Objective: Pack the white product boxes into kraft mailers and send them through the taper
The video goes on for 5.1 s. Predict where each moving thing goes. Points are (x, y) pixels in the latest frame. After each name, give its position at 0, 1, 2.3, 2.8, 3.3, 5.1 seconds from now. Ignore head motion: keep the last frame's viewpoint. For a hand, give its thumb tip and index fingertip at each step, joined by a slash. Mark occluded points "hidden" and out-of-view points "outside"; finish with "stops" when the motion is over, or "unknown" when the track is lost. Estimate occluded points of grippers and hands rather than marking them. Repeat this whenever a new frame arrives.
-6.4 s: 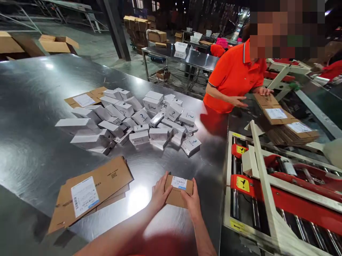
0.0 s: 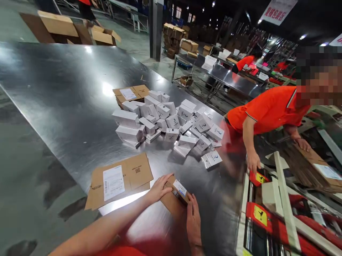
kraft mailer box with label: (176, 197) (190, 193) hidden hidden hidden hidden
kraft mailer box with label: (120, 180) (120, 180) hidden hidden (180, 203) (163, 196)
left hand: (172, 187)/(173, 174) (182, 185)/(178, 174) unknown
right hand: (190, 202)/(189, 195) (199, 192)/(200, 186) unknown

